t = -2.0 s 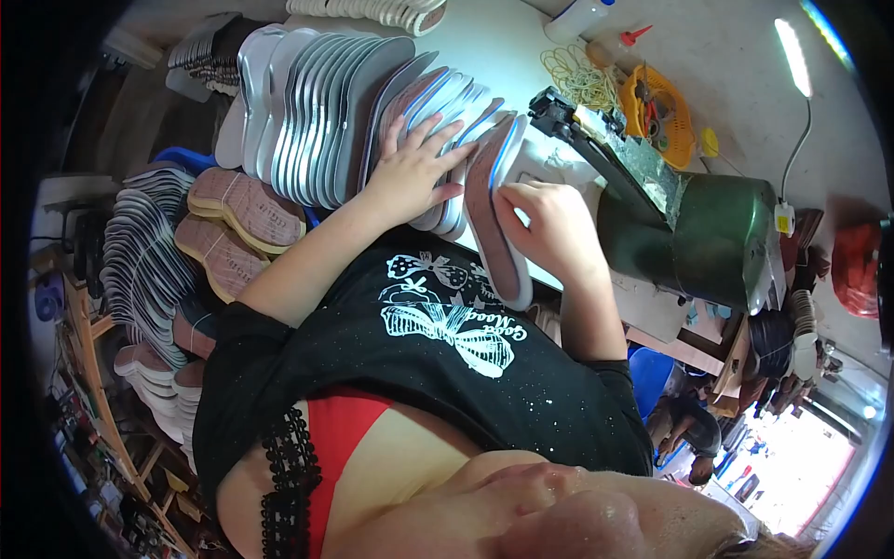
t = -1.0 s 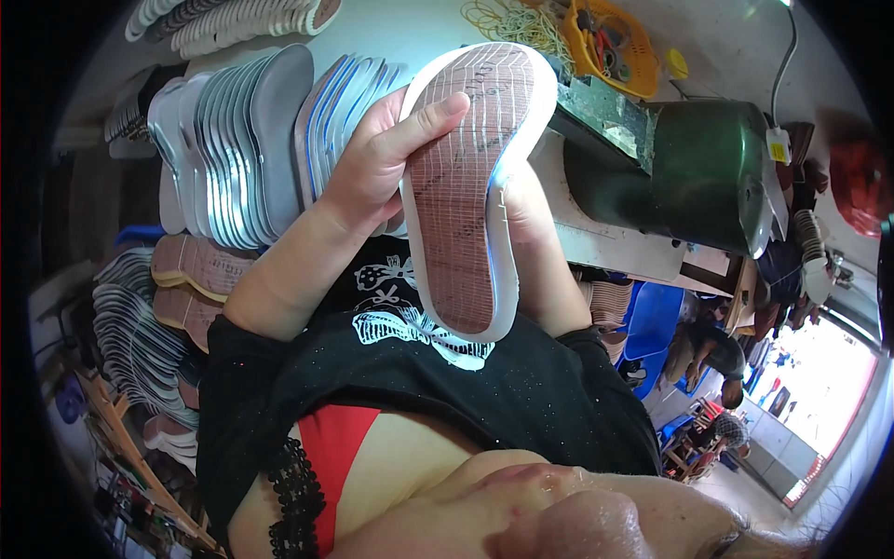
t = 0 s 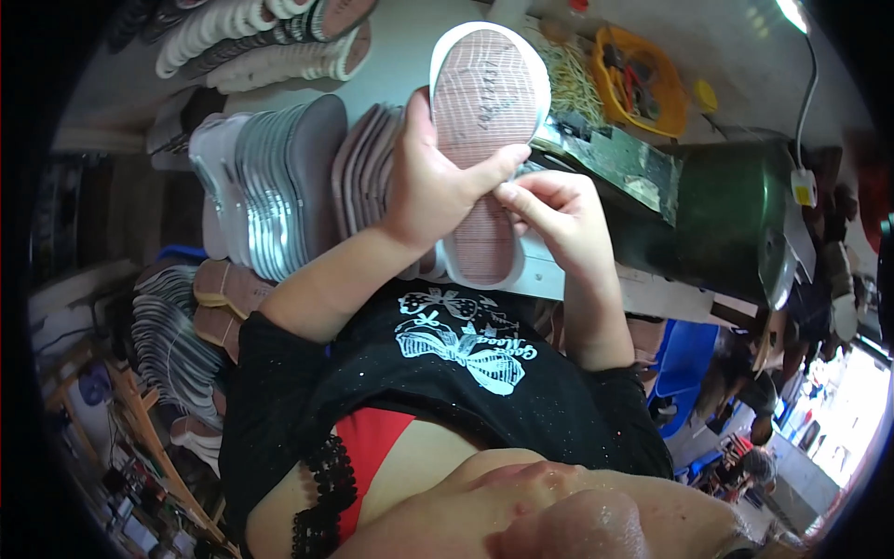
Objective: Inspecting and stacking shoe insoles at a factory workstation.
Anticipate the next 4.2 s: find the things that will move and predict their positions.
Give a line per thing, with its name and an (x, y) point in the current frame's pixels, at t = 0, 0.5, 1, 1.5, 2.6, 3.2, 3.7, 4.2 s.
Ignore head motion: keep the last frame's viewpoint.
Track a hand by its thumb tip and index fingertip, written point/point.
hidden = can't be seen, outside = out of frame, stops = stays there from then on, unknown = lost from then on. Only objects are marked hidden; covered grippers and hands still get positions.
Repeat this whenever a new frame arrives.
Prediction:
pinkish-brown insole with silver-white edging: (485, 157) (486, 169) (497, 169) (495, 165) (517, 138) (516, 117) (487, 120) (483, 117)
left hand: (521, 152)/(473, 95) (485, 100)/(478, 88) (499, 101)/(491, 89) (497, 97)/(488, 78) (533, 62)/(524, 68) (530, 121)/(532, 104) (511, 121)/(487, 102) (508, 118)/(478, 107)
right hand: (503, 192)/(495, 200) (510, 158)/(512, 186) (522, 159)/(523, 184) (522, 152)/(518, 176) (530, 197)/(499, 194) (535, 142)/(498, 144) (549, 137)/(497, 143) (541, 140)/(498, 140)

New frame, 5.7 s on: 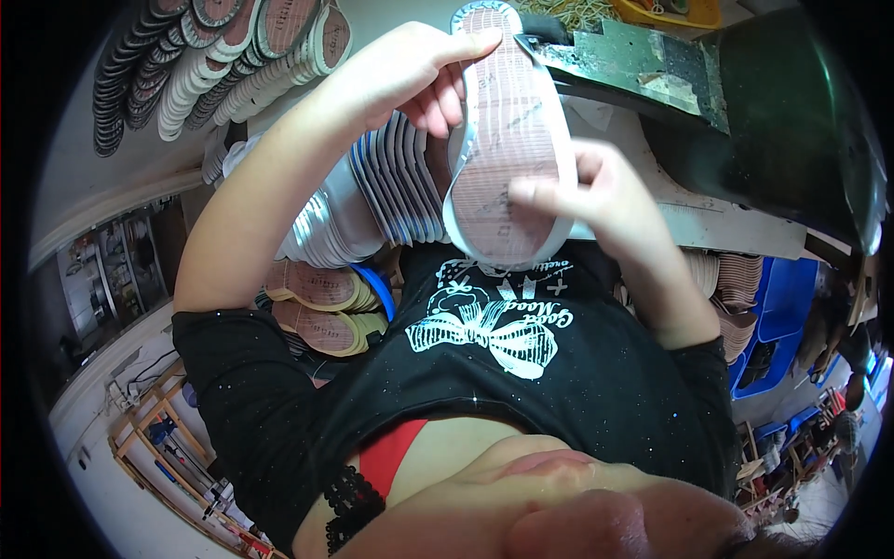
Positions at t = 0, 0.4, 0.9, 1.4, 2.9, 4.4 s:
pinkish-brown insole with silver-white edging: (503, 137) (490, 88) (482, 66) (464, 50) (487, 110) (422, 151)
left hand: (499, 34)/(471, 99) outside/(472, 15) (483, 36)/(488, 31) (474, 38)/(482, 3) (483, 69)/(449, 100) (457, 176)/(468, 176)
right hand: (520, 191)/(510, 184) (506, 120)/(493, 119) (471, 146)/(460, 141) (497, 72)/(466, 80) (492, 121)/(491, 123) (492, 176)/(504, 169)

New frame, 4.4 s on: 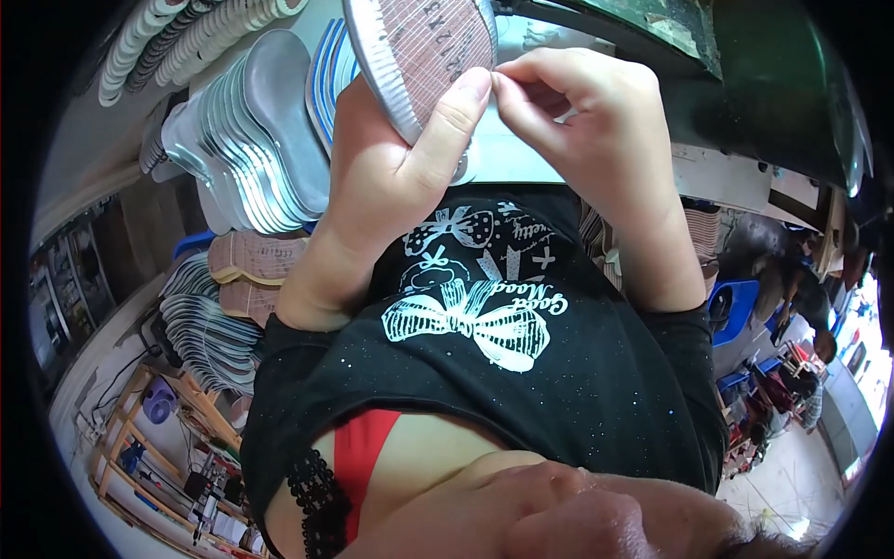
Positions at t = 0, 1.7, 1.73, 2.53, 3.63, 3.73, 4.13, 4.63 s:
pinkish-brown insole with silver-white edging: (426, 56) (504, 46) (507, 40) (515, 49) hidden hidden hidden hidden
pinkish-brown insole with silver-white edging: hidden hidden hidden hidden (449, 57) (455, 87) (505, 159) (457, 47)
left hand: (474, 80)/(480, 85) outside outside (479, 88)/(455, 74) (402, 69)/(361, 49) (366, 39)/(324, 7) (467, 26)/(516, 16) (482, 32)/outside
right hand: (505, 88)/(518, 83) (537, 98)/(506, 98) (546, 97)/(516, 100) (609, 144)/(593, 147) (489, 169)/(476, 83) (502, 167)/(494, 79) (571, 115)/(505, 53) (485, 72)/(497, 83)

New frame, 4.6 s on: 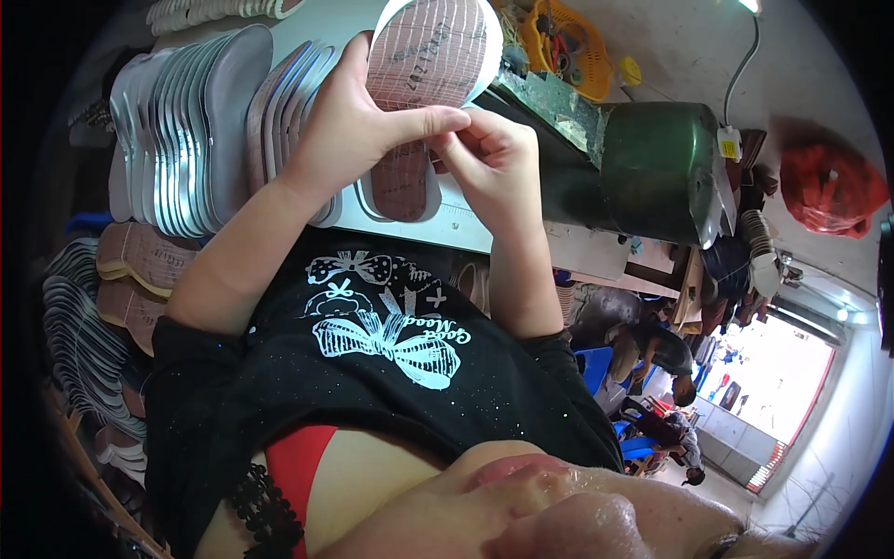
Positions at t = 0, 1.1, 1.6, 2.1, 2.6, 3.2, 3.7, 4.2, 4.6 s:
pinkish-brown insole with silver-white edging: (416, 105) (456, 98) (454, 63) (445, 49) (410, 40) (371, 85) (371, 105) (427, 115) (433, 86)
left hand: (446, 99)/(420, 45) (458, 25)/(448, 22) outside/(446, 1) (453, 33)/(458, 23) (454, 39)/(420, 37) (442, 52)/(404, 56) (441, 47)/(406, 57) (460, 34)/(414, 53) (455, 13)/(416, 17)
right hand: (428, 131)/(431, 143) (493, 96)/(478, 106) (463, 109)/(433, 111) (476, 64)/(439, 63) (491, 59)/(446, 55) (488, 60)/(457, 48) (479, 56)/(446, 56) (439, 147)/(419, 149) (467, 94)/(442, 99)

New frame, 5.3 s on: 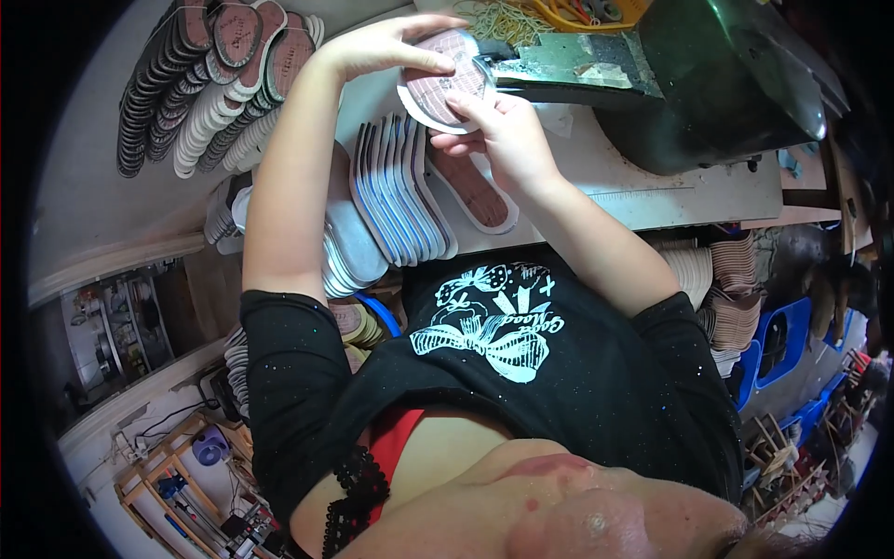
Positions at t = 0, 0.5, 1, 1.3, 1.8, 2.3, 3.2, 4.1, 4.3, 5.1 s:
pinkish-brown insole with silver-white edging: (444, 77) (432, 72) (399, 124) (461, 150) (467, 128) (453, 98) (396, 208) (439, 222) (446, 219) (492, 178)
left hand: (448, 66)/(457, 26) (441, 57)/(422, 56) (436, 76)/(414, 96) (458, 87)/(435, 122) (457, 81)/(422, 108) (397, 52)/(411, 91) (336, 164)/(444, 140) (402, 166)/(428, 161) (368, 173)/(368, 158) (460, 183)/(400, 141)
right hand: (454, 100)/(441, 109) (466, 82)/(442, 87) (475, 73)/(454, 79) (458, 122)/(451, 121) (472, 139)/(475, 157) (460, 130)/(467, 142) (449, 281)/(471, 270) (449, 256)/(450, 229) (478, 230)/(475, 215) (512, 181)/(513, 176)

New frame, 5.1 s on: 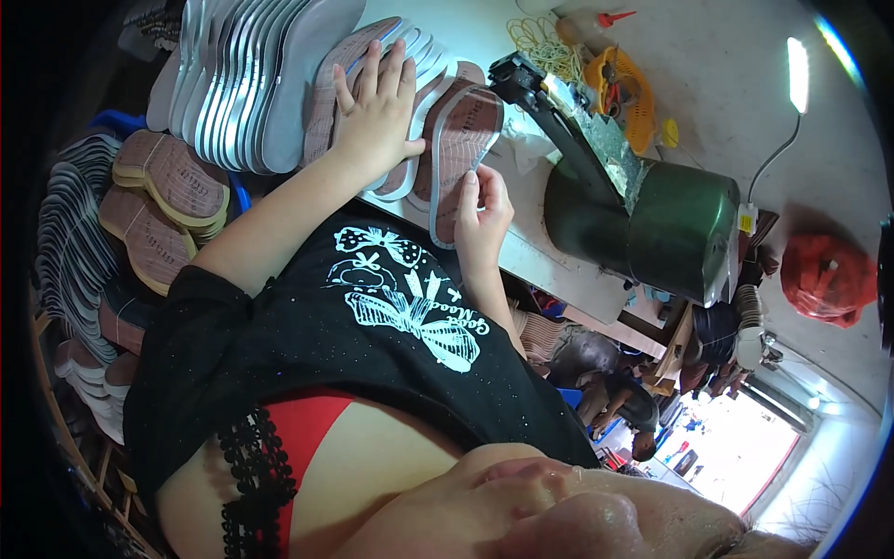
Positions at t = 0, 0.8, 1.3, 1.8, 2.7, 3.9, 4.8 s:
pinkish-brown insole with silver-white edging: (458, 161) (456, 120) (456, 120) hidden hidden hidden hidden
pinkish-brown insole with silver-white edging: hidden hidden hidden (414, 153) (469, 129) (490, 122) (527, 82)
left hand: (415, 139)/(413, 63) (363, 75)/(340, 13) (377, 95)/(354, 35) (364, 72)/(353, 34) (495, 103)/(491, 65) (517, 52)/(510, 47) (558, 26)/(543, 28)
right hand: (471, 176)/(471, 172) (386, 133)/(392, 136) (390, 110)/(394, 126) (451, 135)/(457, 140) (506, 131)/(500, 136) (522, 108)/(512, 134) (524, 132)/(496, 123)

